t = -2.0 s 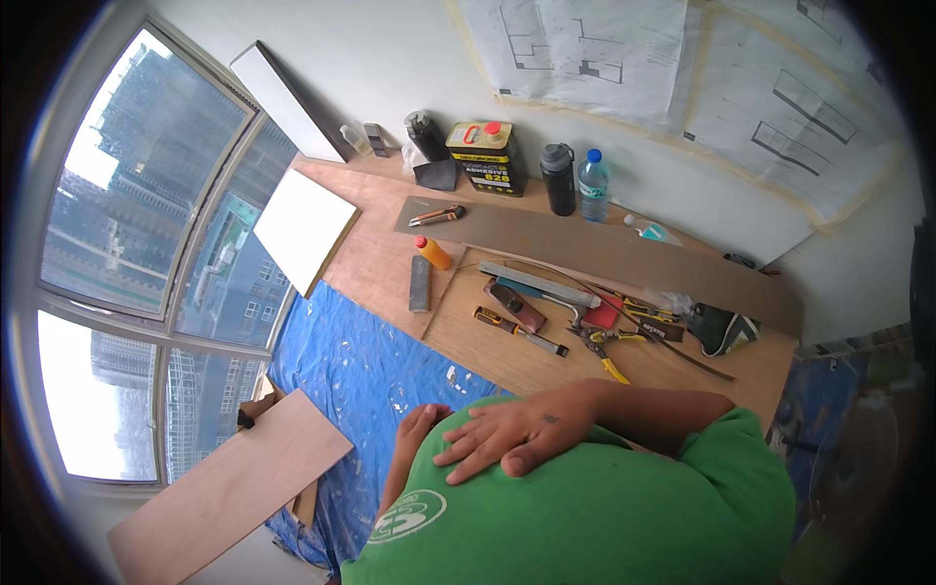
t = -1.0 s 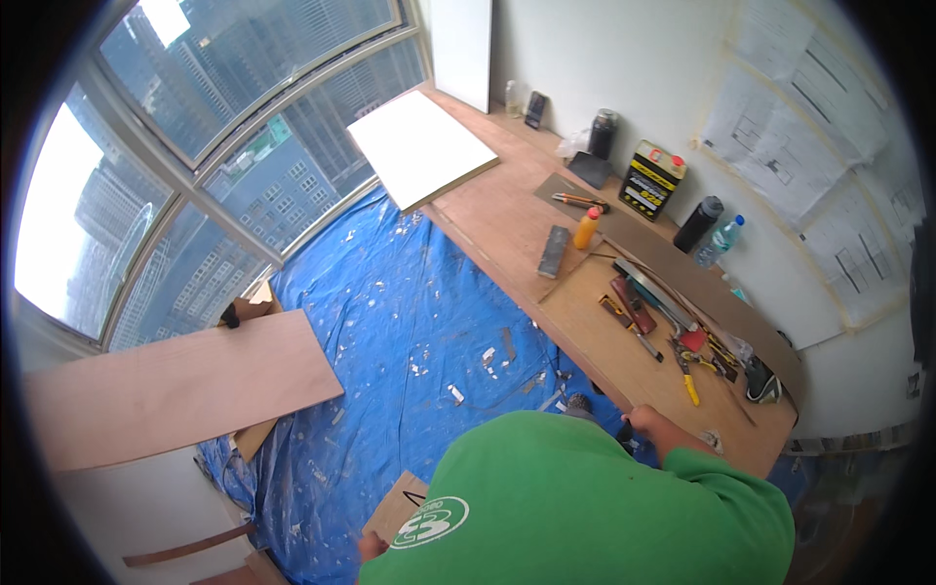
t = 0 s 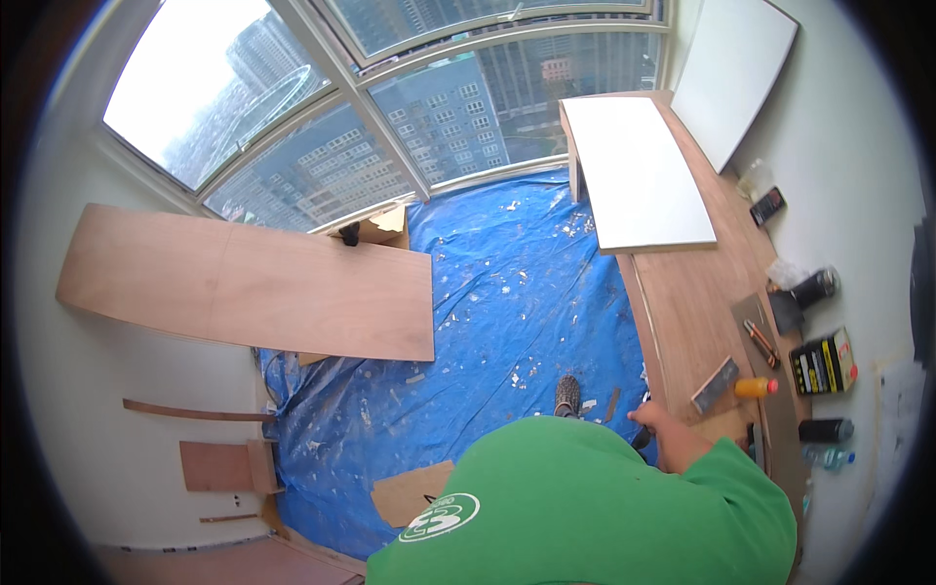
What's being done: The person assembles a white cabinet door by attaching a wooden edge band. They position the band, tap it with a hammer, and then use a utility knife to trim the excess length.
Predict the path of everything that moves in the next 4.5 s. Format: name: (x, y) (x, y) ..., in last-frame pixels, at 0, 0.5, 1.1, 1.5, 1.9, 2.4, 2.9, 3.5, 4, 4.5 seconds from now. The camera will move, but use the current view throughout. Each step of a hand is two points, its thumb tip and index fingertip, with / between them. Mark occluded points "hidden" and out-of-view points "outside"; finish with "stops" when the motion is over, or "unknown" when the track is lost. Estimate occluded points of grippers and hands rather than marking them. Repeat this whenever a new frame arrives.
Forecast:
left hand: (428, 507)/(429, 512) (422, 439)/(422, 449) (413, 307)/(411, 315) (424, 297)/(421, 305) (415, 326)/(412, 335) (421, 299)/(419, 309) (401, 303)/(400, 309) (405, 308)/(403, 315) (437, 283)/(434, 291) (433, 294)/(429, 295)
right hand: (626, 418)/(636, 421) (633, 314)/(637, 322) (631, 336)/(632, 347) (611, 330)/(614, 337) (605, 336)/(611, 345) (603, 335)/(610, 342) (600, 361)/(603, 370) (594, 351)/(598, 361) (591, 366)/(595, 374) (564, 439)/(564, 448)

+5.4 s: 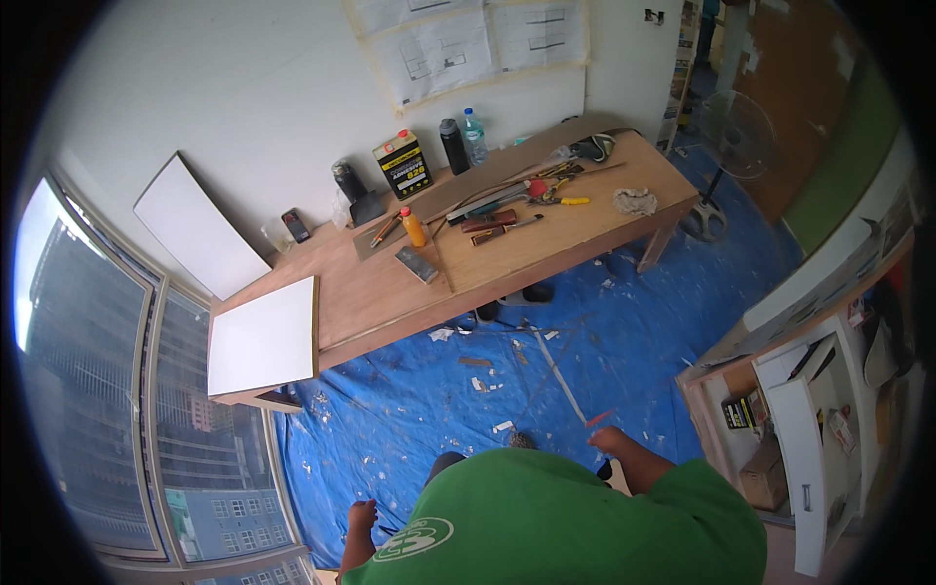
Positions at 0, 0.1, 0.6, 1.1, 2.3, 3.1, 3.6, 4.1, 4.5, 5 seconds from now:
white drawer with metal handle: (807, 453) (807, 453) (807, 453) (807, 453) (807, 453) (807, 453) (807, 453) (834, 446) (837, 439) (830, 430)
left hand: (373, 499)/(374, 507) (374, 496)/(375, 505) (394, 490)/(391, 496) (413, 492)/(409, 496) (506, 429)/(498, 433) (694, 336)/(690, 336) (807, 413)/(814, 395) (824, 387)/(837, 353) (820, 381)/(827, 352) (763, 393)/(751, 380)
right hand: (583, 445)/(593, 445) (585, 442)/(596, 451) (597, 450)/(604, 448) (607, 468)/(618, 467) (698, 519)/(691, 527) (754, 557)/(747, 557) (809, 533)/(806, 551) (835, 501)/(831, 521) (831, 476)/(838, 491) (835, 467)/(844, 481)

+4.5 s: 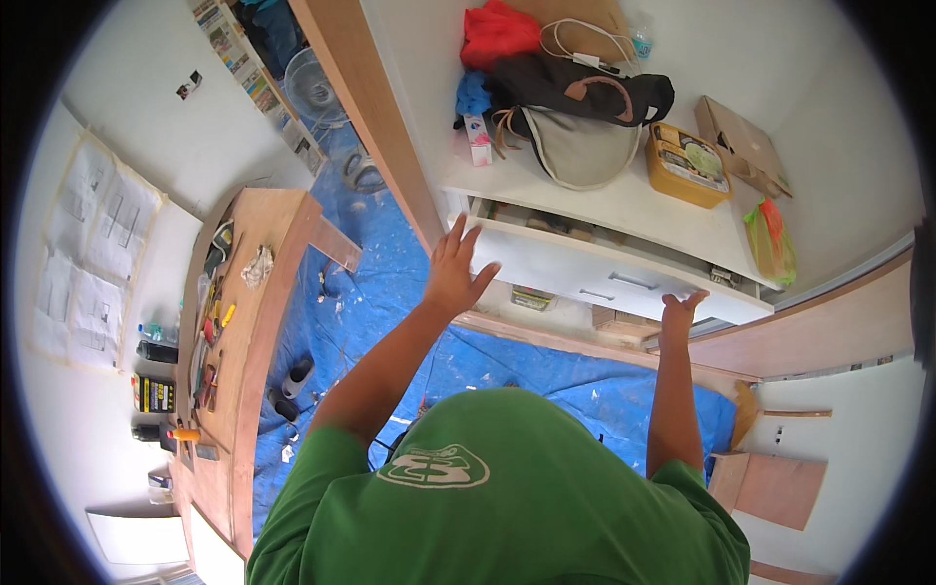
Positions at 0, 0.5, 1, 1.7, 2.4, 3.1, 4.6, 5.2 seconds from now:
white drawer with metal handle: (617, 273) (613, 255) (615, 251) (615, 251) (615, 251) hidden hidden hidden
left hand: (493, 267)/(473, 230) (422, 351)/(412, 342) (433, 363)/(426, 350) (306, 404)/(315, 396) (260, 395)/(268, 390) (241, 342)/(250, 345) (246, 453)/(249, 448) (240, 475)/(244, 472)
right hand: (667, 297)/(703, 292) (668, 278)/(705, 272) (675, 275)/(706, 270) (533, 379)/(535, 374) (433, 342)/(448, 338) (375, 253)/(379, 252) (364, 318)/(369, 313) (287, 353)/(290, 350)

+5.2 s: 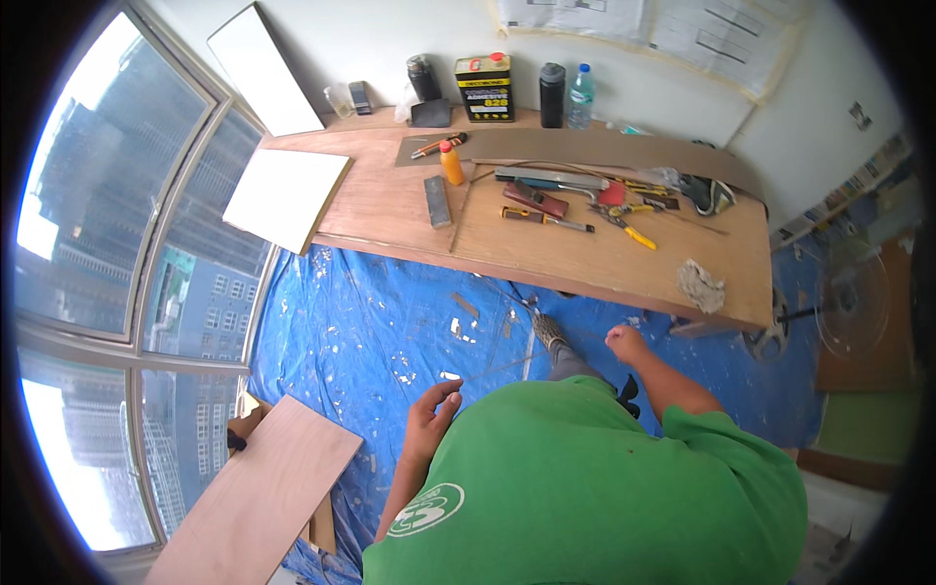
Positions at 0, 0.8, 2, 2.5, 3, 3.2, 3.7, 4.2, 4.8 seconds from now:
long wooden edge band strip: (603, 174) (586, 164) (572, 127) (482, 145) (378, 157) (407, 116) outside outside (329, 31)
left hand: (457, 396)/(458, 384) (482, 301)/(477, 300) (489, 261)/(481, 265) (440, 280)/(439, 281) (315, 320)/(319, 316) (300, 320)/(305, 317) (270, 296)/(276, 297) (258, 249)/(265, 253) (265, 231)/(274, 236)
right hand: (606, 339)/(608, 339) (573, 181)/(578, 175) (575, 138)/(579, 135) (507, 166)/(510, 161) (431, 167)/(436, 163) (451, 121)/(454, 118) outside outside (325, 47)/(342, 24)

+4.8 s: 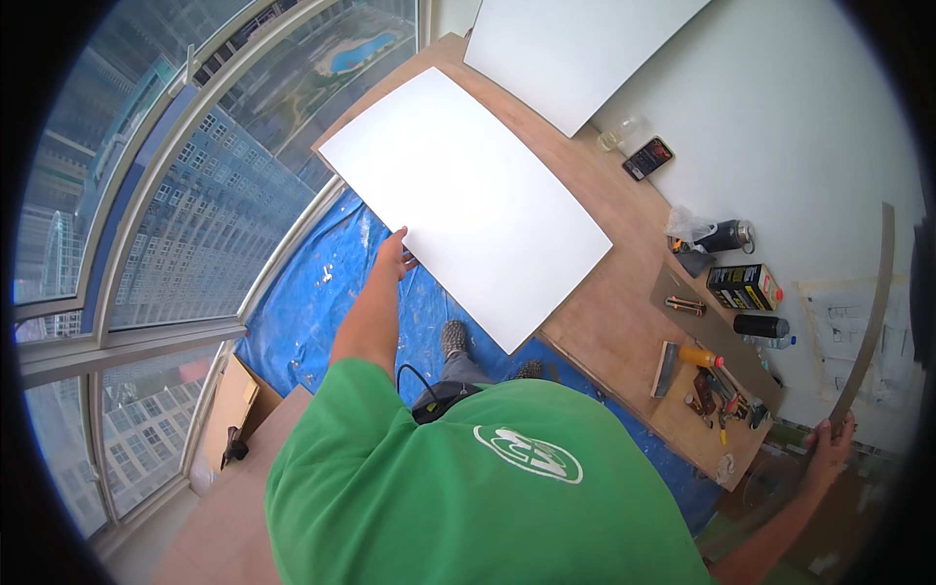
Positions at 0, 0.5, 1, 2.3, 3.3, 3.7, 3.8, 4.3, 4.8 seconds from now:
white cabinet door panel: (465, 205) (466, 208) (480, 220) (489, 235) (483, 254) stops
long wooden edge band strip: (838, 418) (817, 399) (784, 398) (690, 361) (680, 340) (688, 349) (688, 348) (667, 332) (664, 327)
left hand: (404, 227)/(407, 233) (416, 227)/(412, 234) (462, 275)/(461, 280) (387, 244)/(375, 243) (366, 208)/(373, 207) (367, 218)/(370, 223) (359, 237)/(357, 242) (353, 283)/(343, 278) (358, 268)/(384, 274)
right hand: (828, 421)/(840, 405) (814, 394)/(816, 381) (786, 386)/(781, 383) (687, 355)/(681, 354) (674, 342)/(672, 339) (684, 350)/(680, 348) (683, 350)/(679, 348) (662, 336)/(659, 334) (658, 327)/(656, 324)

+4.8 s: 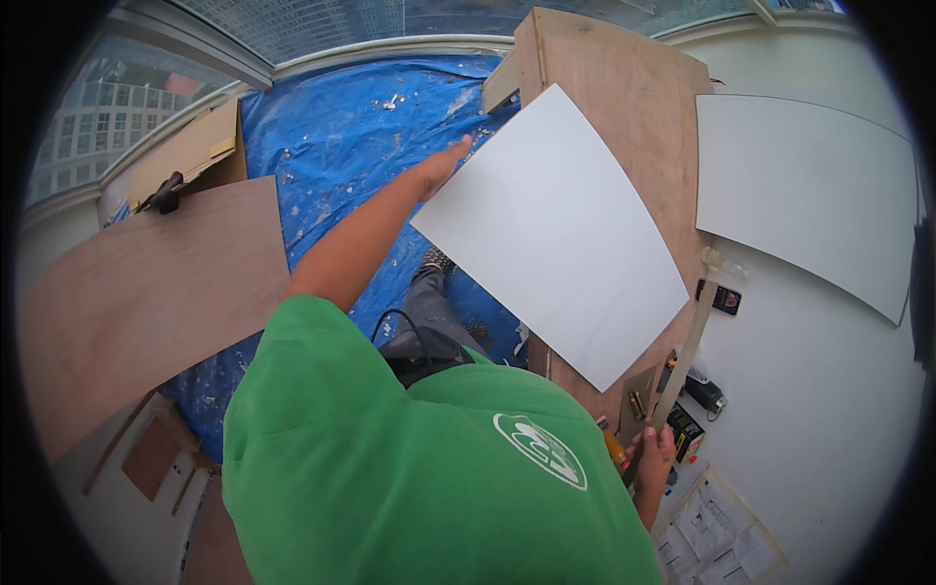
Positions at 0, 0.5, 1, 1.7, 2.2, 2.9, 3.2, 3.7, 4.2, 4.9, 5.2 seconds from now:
white cabinet door panel: (556, 237) (565, 236) (571, 239) (583, 247) stops
long wooden edge band strip: (652, 431) (631, 449) (596, 472) (535, 519) (486, 516) (238, 375) (242, 366) (341, 233) (397, 185) (419, 183) (426, 188)
left hand: (477, 148)/(482, 171) (456, 189)/(434, 177) (512, 204)/(510, 163) (570, 471)/(573, 448) (559, 525)/(590, 490) (243, 406)/(263, 345) (271, 365)/(267, 318) (327, 255)/(320, 210) (386, 224)/(367, 217) (403, 210)/(395, 189) (407, 219)/(400, 203)
right hand: (651, 428)/(647, 423) (629, 446)/(627, 439) (595, 470)/(592, 463) (542, 517)/(536, 506) (488, 484)/(477, 470) (332, 447)/(337, 423) (276, 424)/(298, 413) (605, 175)/(576, 186) (577, 61)/(576, 70) (562, 64)/(565, 64) (560, 72)/(562, 75)

